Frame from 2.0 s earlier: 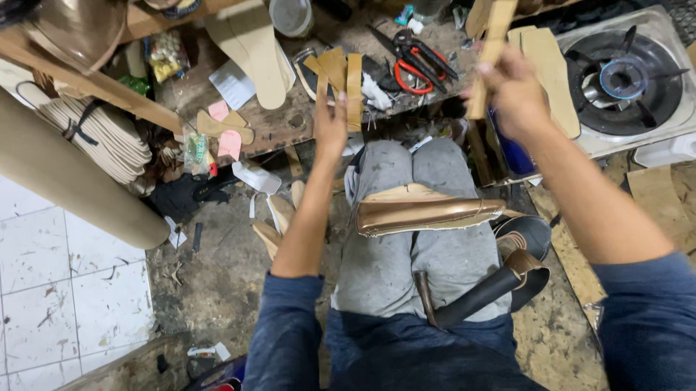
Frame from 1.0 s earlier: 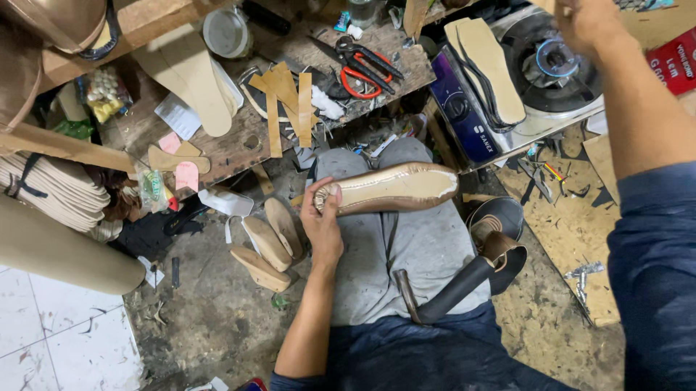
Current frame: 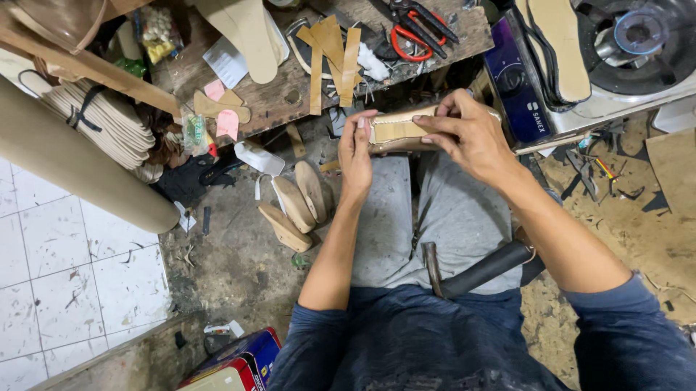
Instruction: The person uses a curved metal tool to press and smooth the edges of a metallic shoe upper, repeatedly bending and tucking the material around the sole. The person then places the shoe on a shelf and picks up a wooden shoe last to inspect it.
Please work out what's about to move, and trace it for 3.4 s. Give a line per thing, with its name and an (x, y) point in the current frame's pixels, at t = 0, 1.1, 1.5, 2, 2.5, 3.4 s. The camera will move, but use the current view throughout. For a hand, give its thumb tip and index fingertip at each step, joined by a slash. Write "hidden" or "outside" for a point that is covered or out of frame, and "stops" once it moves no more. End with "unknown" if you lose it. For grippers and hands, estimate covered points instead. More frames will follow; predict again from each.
tan flat strip: (405, 130) (436, 121) (427, 121) (437, 124) (438, 125) (406, 128)
curved metal tool with black handle: (478, 273) (447, 152) (462, 154) (527, 181) (533, 146) (437, 145)
left hand: (361, 123)/(373, 116) (381, 124)/(375, 112) (383, 121)/(378, 109) (383, 123)/(378, 112) (380, 123)/(376, 112) (350, 119)/(371, 111)
right hand: (424, 141)/(416, 120) (431, 179)/(442, 171) (443, 182)/(451, 180) (493, 178)/(503, 166) (506, 173)/(504, 183) (420, 179)/(428, 178)

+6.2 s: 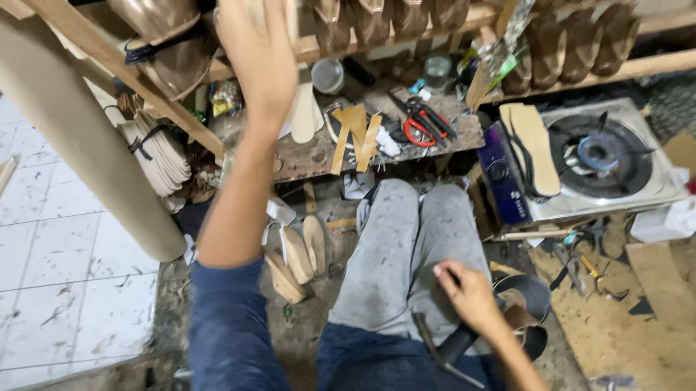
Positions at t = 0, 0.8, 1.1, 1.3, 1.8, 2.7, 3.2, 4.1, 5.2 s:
wooden shoe last: (272, 20) (404, 244) (406, 242) (413, 224) (417, 219) (418, 221) (418, 221) (430, 222) (388, 174)
tan insole with black backing: (535, 150) (515, 138) (520, 144) (518, 139) (549, 133) (526, 132) (542, 121) (507, 151) (507, 151)
black insole with tan backing: hidden hidden hidden hidden (503, 141) (503, 141) (524, 143) (363, 202) hidden
left hand: (265, 1)/outside (386, 225)/(392, 211) (406, 247)/(398, 214) (417, 229)/(408, 200) (418, 215)/(412, 189) (474, 169)/(475, 155) (511, 149)/(507, 137) (335, 183)/(372, 170) (348, 143)/(389, 133)
right hand: (437, 270)/(438, 271) (506, 162)/(517, 150) (533, 169)/(536, 158) (508, 175)/(527, 168) (554, 169)/(561, 151) (535, 177)/(538, 151) (551, 161)/(560, 146) (422, 244)/(433, 217) (410, 252)/(422, 214)

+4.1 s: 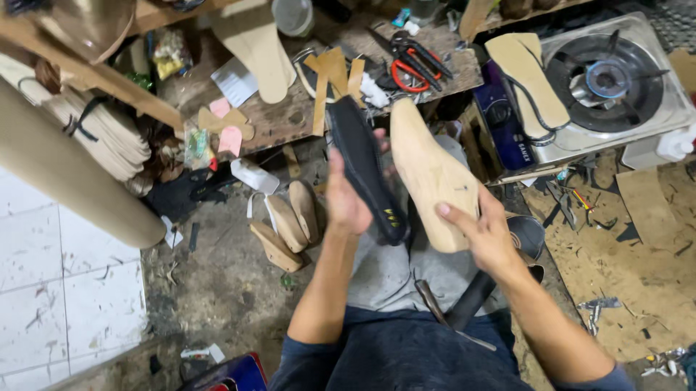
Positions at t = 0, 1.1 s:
wooden shoe last: (435, 177) (386, 128)
left hand: (329, 149)/(371, 127) (342, 96)/(392, 77)
right hand: (440, 210)/(447, 176) (430, 223)/(440, 176)

